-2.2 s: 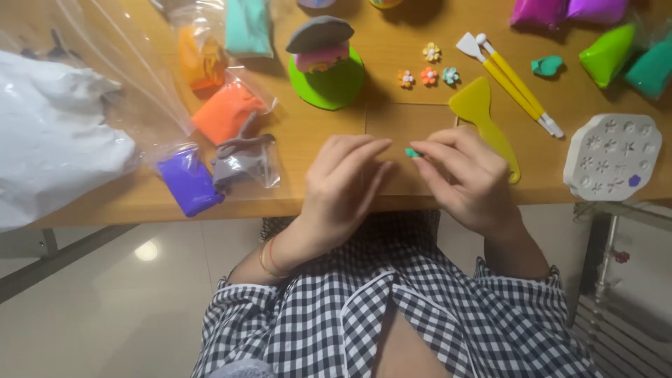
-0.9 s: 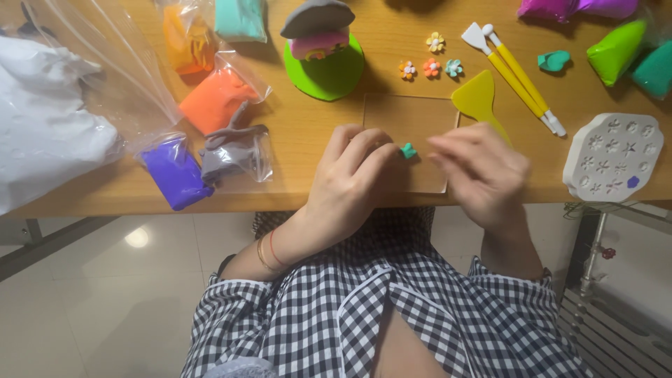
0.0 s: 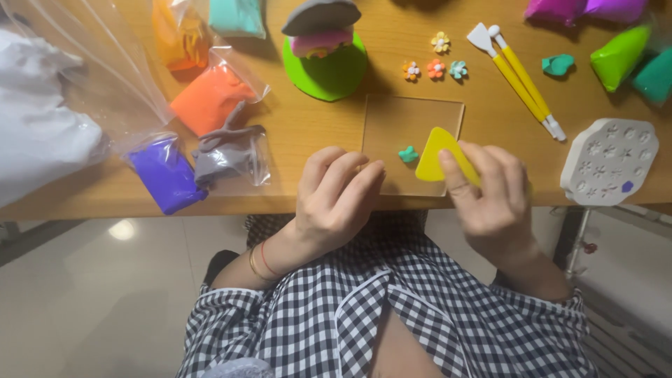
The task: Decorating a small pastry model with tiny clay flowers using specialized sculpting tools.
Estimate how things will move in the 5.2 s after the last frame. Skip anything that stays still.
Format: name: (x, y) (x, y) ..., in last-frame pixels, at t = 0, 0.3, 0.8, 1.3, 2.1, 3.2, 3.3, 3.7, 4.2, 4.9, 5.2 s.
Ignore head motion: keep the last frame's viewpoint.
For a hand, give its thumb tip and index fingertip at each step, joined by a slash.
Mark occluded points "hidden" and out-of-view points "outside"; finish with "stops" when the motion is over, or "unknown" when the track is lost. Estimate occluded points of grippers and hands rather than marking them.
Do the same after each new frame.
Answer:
yellow plastic scraper: (466, 168) (447, 165) (444, 165) (467, 167) (496, 165) (500, 130) stops
yellow sculpting tool with flat white blade: (512, 79) (512, 79) (512, 79) (512, 79) (512, 79) (512, 79) (512, 79) (513, 75) (542, 129) (501, 197) (488, 201)
left hand: (378, 168)/(381, 169) (373, 168)/(377, 168) (372, 170)/(378, 169) (391, 166)/(388, 158) (415, 156)/(399, 153) (415, 158)/(411, 150) (419, 158)/(409, 150) (419, 158)/(407, 147) (418, 155)/(406, 147) (402, 167)/(406, 153) (402, 167)/(406, 153)
right hand: (465, 164)/(439, 151) (441, 160)/(420, 146) (442, 164)/(416, 148) (472, 169)/(441, 147) (497, 167)/(527, 164) (498, 134)/(502, 109) (541, 115)/(542, 94) (509, 78)/(531, 64) (552, 133)/(524, 135) (454, 177)/(448, 172) (446, 184)/(439, 177)

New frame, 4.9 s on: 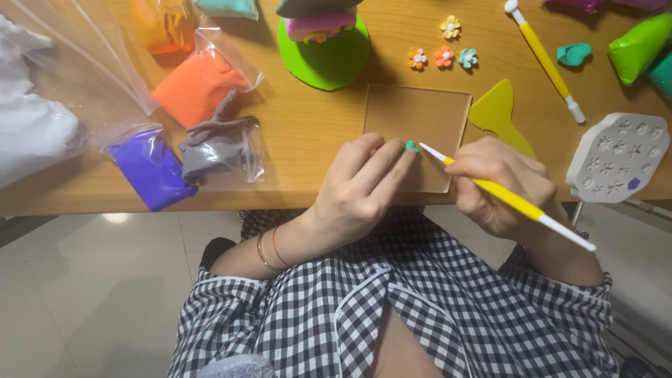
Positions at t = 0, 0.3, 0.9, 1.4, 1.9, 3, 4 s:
yellow sculpting tool with flat white blade: (506, 196) (492, 201) (487, 205) (533, 181) (500, 193) (513, 191) (493, 193)
left hand: (402, 163)/(407, 148) (402, 162)/(407, 147) (415, 161)/(403, 142) (385, 159)/(404, 142) (405, 166)/(397, 146) (411, 161)/(397, 141) (404, 161)/(392, 148)
right hand: (458, 174)/(451, 168) (449, 183)/(442, 174) (446, 182)/(438, 178) (477, 162)/(462, 161) (457, 193)/(445, 175) (461, 185)/(454, 173) (451, 190)/(439, 173)

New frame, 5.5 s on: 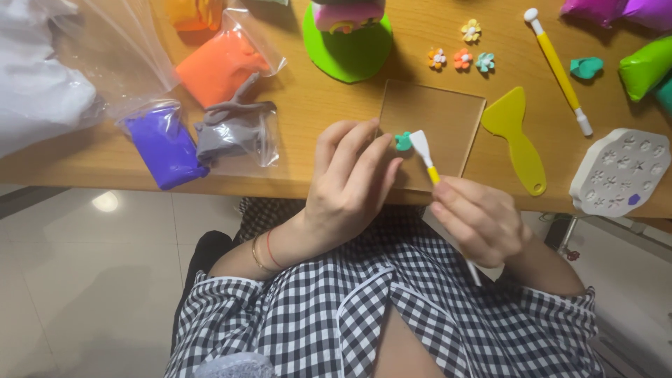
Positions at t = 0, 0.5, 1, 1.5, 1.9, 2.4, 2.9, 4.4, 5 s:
small teal clay piece: (403, 141) (404, 141) (416, 163) (429, 186) (440, 206) (438, 210) (440, 210) (437, 211) (444, 186)
yellow sculpting tool with flat white blade: (446, 204) (452, 199) (558, 232) (596, 238) (570, 259) (564, 276) (576, 275) (497, 238) (499, 211)
left hand: (400, 157)/(388, 136) (416, 156)/(393, 130) (411, 152)/(412, 139) (435, 207)/(454, 192) (439, 213)/(444, 197) (437, 216)/(444, 203) (440, 214)/(446, 202) (434, 224)/(443, 205) (422, 211)/(444, 197)
right hand: (438, 208)/(428, 208) (445, 208)/(433, 203) (521, 211)/(528, 211) (553, 238)/(585, 235) (519, 247)/(547, 250) (493, 247)/(529, 261) (515, 254)/(548, 262) (445, 217)/(448, 202) (437, 195)/(442, 179)

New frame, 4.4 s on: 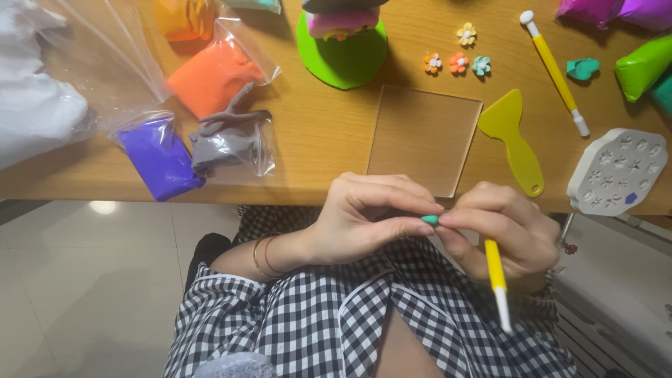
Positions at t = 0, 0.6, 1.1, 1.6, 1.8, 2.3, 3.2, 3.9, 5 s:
small teal clay piece: (430, 219) (437, 195) (436, 207) (440, 219) (437, 231) (433, 240) (431, 244) (438, 226) (432, 235)
yellow sculpting tool with flat white blade: (491, 247) (493, 219) (505, 227) (493, 233) (499, 244) (489, 248) (492, 244) (502, 237) (483, 241)
left hand: (428, 233)/(437, 214) (414, 223)/(436, 208) (429, 217)/(433, 209) (433, 227)/(440, 222) (423, 242)/(429, 230) (419, 247)/(426, 237) (430, 246)/(438, 236) (419, 216)/(430, 205) (423, 240)/(429, 218)
right hand: (439, 225)/(442, 210) (431, 202)/(435, 186) (435, 205)/(439, 198) (436, 223)/(441, 214) (432, 240)/(442, 223) (434, 249)/(438, 234) (435, 239)/(436, 240) (445, 222)/(448, 229) (431, 237)/(436, 232)

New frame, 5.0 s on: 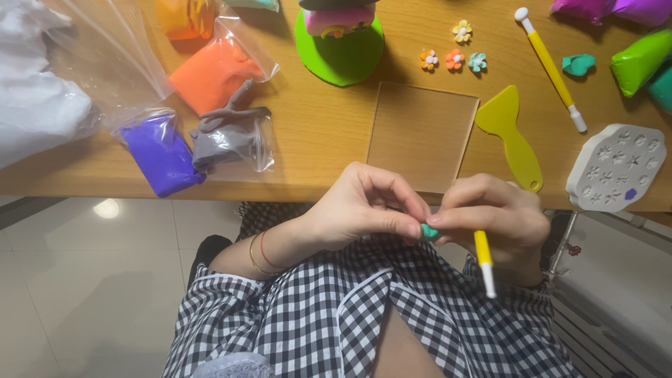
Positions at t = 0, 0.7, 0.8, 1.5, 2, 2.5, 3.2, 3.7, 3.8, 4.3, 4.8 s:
small teal clay piece: (429, 231) (428, 214) (431, 213) (429, 210) (427, 213) (351, 116) (332, 66) (326, 62) (327, 61) (323, 58) (436, 185)
yellow sculpting tool with flat white blade: (480, 236) (475, 228) (477, 226) (479, 218) (475, 218) (491, 201) (512, 209) (506, 204) (505, 205) (507, 205) (498, 221)
left hand: (421, 236)/(427, 215) (429, 227)/(431, 203) (428, 223)/(433, 206) (430, 223)/(431, 207) (427, 221)/(432, 206) (344, 128)/(340, 103) (309, 73)/(320, 58) (299, 72)/(317, 56) (296, 73)/(314, 54) (303, 68)/(313, 54) (424, 194)/(426, 180)
right hand: (429, 233)/(433, 227) (428, 216)/(432, 210) (427, 216)/(434, 209) (424, 213)/(433, 202) (423, 211)/(429, 198) (446, 190)/(453, 171) (469, 192)/(471, 185) (466, 189)/(466, 185) (464, 190)/(467, 185) (465, 190)/(467, 184) (450, 202)/(454, 186)

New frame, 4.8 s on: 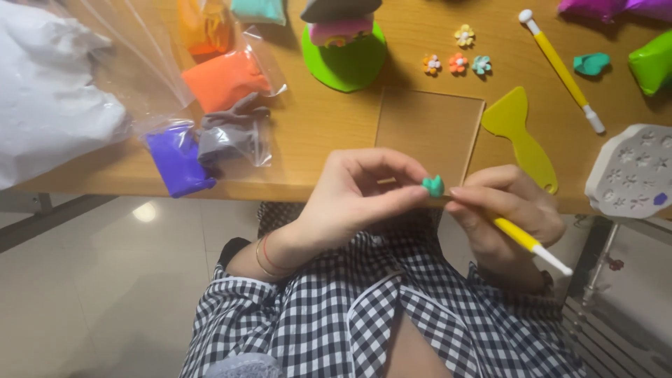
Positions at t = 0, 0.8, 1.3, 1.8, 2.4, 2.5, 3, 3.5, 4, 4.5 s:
small teal clay piece: (434, 186) (433, 188) (434, 188) (431, 187) (431, 193) (434, 195) (431, 211) (434, 213) (419, 184) (432, 217)
yellow sculpting tool with flat white blade: (499, 223) (478, 236) (475, 234) (492, 232) (496, 237) (493, 237) (487, 231) (499, 234) (577, 188) (565, 260)
left hand: (421, 194)/(424, 182) (435, 198)/(438, 180) (438, 200)/(442, 181) (430, 196)/(433, 180) (426, 203)/(433, 193) (429, 205)/(436, 197) (434, 234)/(439, 201) (433, 234)/(441, 208) (413, 197)/(418, 179) (427, 225)/(436, 206)
right hand: (451, 203)/(454, 188) (442, 197)/(448, 192) (438, 194)/(443, 187) (446, 195)/(449, 191) (434, 210)/(447, 202) (436, 207)/(449, 201) (426, 211)/(440, 200) (431, 223)/(447, 209) (614, 205)/(521, 200) (521, 255)/(556, 256)

